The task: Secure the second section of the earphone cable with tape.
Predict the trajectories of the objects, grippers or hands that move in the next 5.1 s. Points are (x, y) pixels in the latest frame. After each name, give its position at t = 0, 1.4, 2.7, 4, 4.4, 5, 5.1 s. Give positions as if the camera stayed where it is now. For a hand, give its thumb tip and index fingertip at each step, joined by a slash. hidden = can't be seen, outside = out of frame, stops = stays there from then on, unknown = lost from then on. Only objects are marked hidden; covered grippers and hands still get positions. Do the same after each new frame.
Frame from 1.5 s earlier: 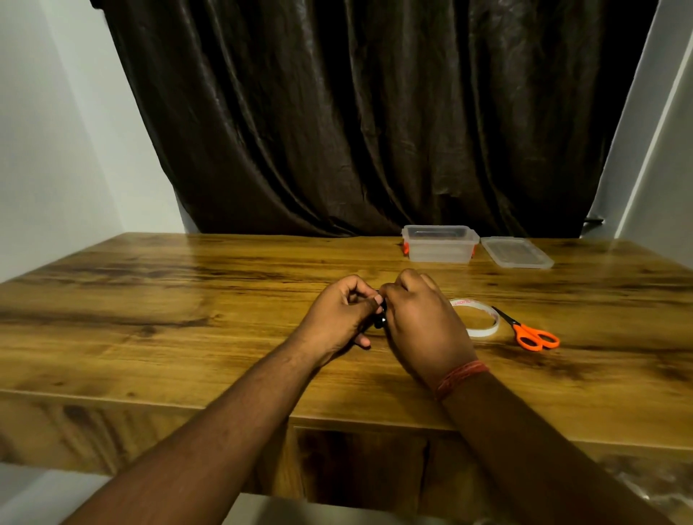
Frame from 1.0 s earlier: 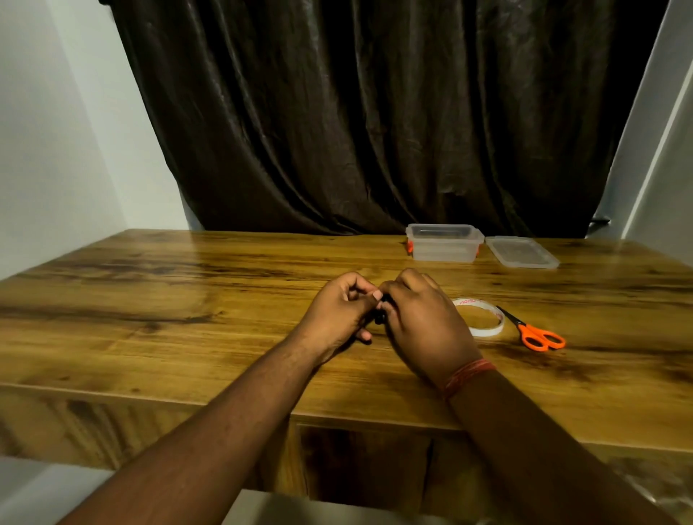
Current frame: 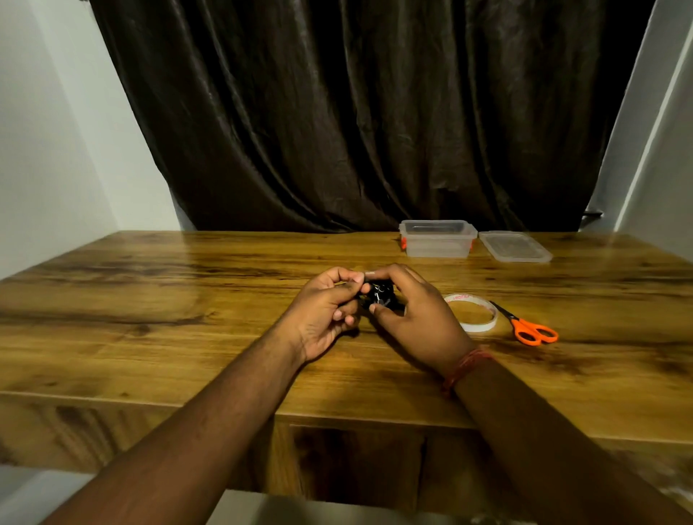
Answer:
coiled black earphones with silver accents: (377, 294) (380, 294) (375, 312) (388, 306) (385, 306) (380, 305) (376, 307)
left hand: (360, 277)/(361, 279) (381, 300)/(372, 289) (370, 297)/(375, 296) (386, 298)/(381, 300) (383, 296)/(377, 296) (374, 293)/(369, 296) (369, 293)/(366, 295)
right hand: (375, 306)/(366, 279) (385, 298)/(376, 287) (382, 291)/(374, 289) (392, 288)/(388, 278) (386, 290)/(378, 283) (385, 297)/(373, 287) (383, 300)/(369, 289)

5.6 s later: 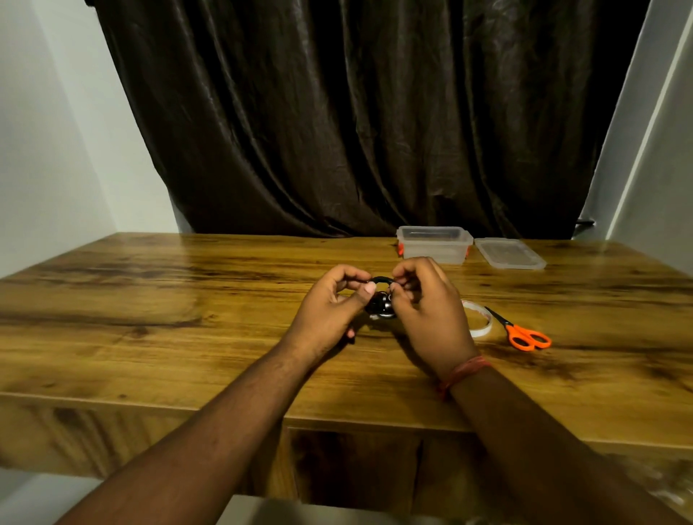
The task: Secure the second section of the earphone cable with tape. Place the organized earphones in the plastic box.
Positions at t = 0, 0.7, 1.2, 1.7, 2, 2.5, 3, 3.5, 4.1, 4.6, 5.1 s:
coiled black earphones with silver accents: (380, 299) (326, 299) (328, 302) (323, 302) (323, 302) (323, 302) (320, 300) (322, 292) (393, 225) (412, 230) (412, 248)
left hand: (372, 287)/(371, 281) (306, 287)/(312, 289) (311, 287)/(313, 293) (307, 307)/(300, 296) (304, 309)/(309, 302) (300, 274)/(295, 283) (303, 290)/(304, 299) (304, 291)/(308, 290) (384, 232)/(383, 222) (394, 230)/(399, 231) (391, 251)/(390, 253)
right hand: (396, 286)/(393, 277) (346, 338)/(336, 307) (350, 337)/(342, 316) (367, 320)/(361, 300) (367, 312)/(360, 301) (351, 253)/(350, 262) (336, 291)/(336, 290) (333, 291)/(327, 285) (401, 225)/(400, 217) (418, 231)/(418, 219) (420, 234)/(424, 239)

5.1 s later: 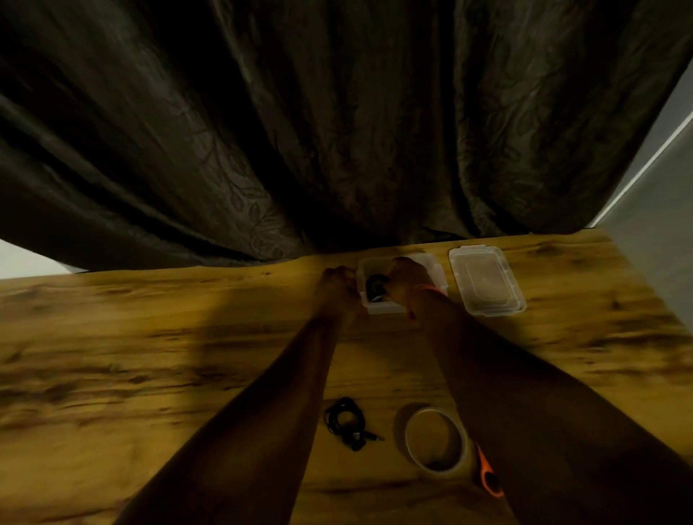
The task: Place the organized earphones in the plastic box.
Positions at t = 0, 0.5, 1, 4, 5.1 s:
coiled black earphones with silver accents: (377, 288) (379, 290) (388, 296) stops
coiled black cable with audio plug: (349, 423) (349, 423) (349, 423) (415, 286) (340, 310)
clear plastic box: (402, 284) (402, 284) (402, 284) (402, 284) (363, 303)
left hand: (353, 294)/(352, 292) (338, 305)/(338, 296) (306, 365)/(318, 354) (396, 275)/(405, 271) (323, 326)/(322, 303)
right hand: (386, 279)/(391, 273) (389, 273)/(391, 271) (350, 398)/(350, 384) (433, 277)/(425, 266) (409, 318)/(401, 304)

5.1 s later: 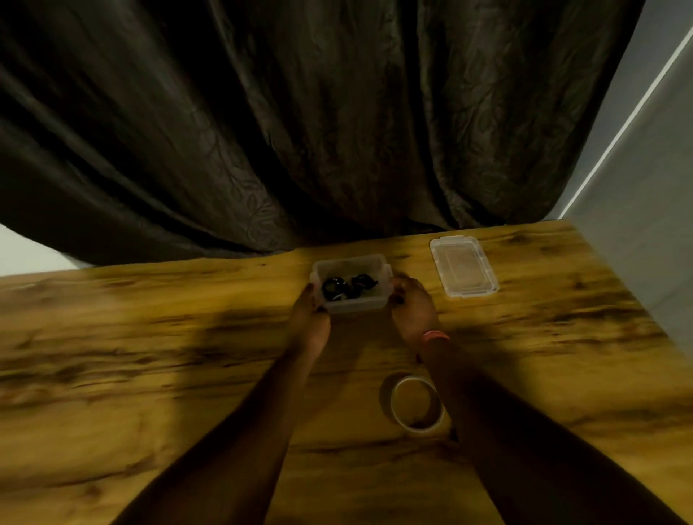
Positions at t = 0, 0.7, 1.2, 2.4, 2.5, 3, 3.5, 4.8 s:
clear plastic box: (352, 285) (319, 296) (319, 296) (319, 296) (319, 296) (316, 295) (314, 297) (312, 301)
clear plastic lid: (463, 266) (463, 266) (465, 277) (322, 283) (322, 282) (318, 286) (315, 289) (313, 294)
left hand: (316, 306)/(315, 286) (270, 331)/(260, 303) (266, 327)/(262, 311) (286, 291)/(277, 287) (286, 293)/(276, 290) (283, 299)/(268, 290) (280, 302)/(269, 295) (421, 480)/(418, 421)
right hand: (394, 297)/(387, 286) (439, 295)/(447, 276) (449, 307)/(453, 283) (354, 281)/(359, 260) (351, 285)/(358, 261) (349, 290)/(360, 268) (345, 296)/(353, 266) (463, 454)/(466, 429)

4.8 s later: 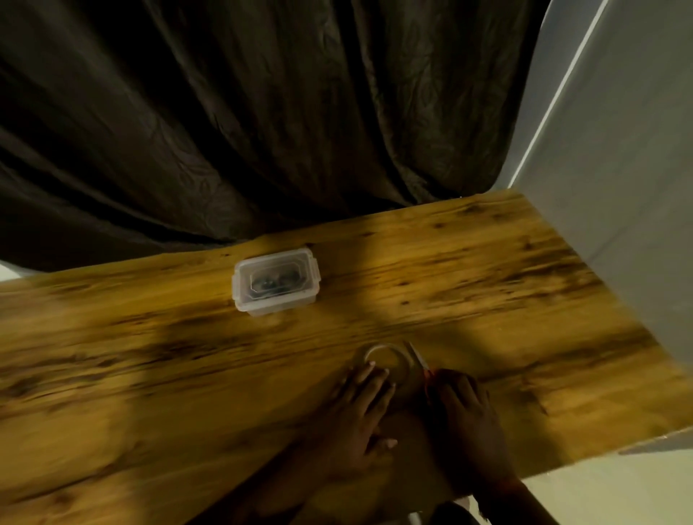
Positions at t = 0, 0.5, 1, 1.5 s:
roll of clear tape: (387, 367) (374, 307) (362, 271) (363, 269)
orange-handled scissors: (428, 376) (418, 307) (405, 264) (404, 262)
left hand: (393, 437)/(388, 385) (392, 356)/(383, 313) (384, 309)/(371, 275) (382, 304)/(370, 268)
right hand: (429, 407)/(432, 385) (427, 332)/(426, 305) (403, 282)/(403, 260) (403, 279)/(403, 258)

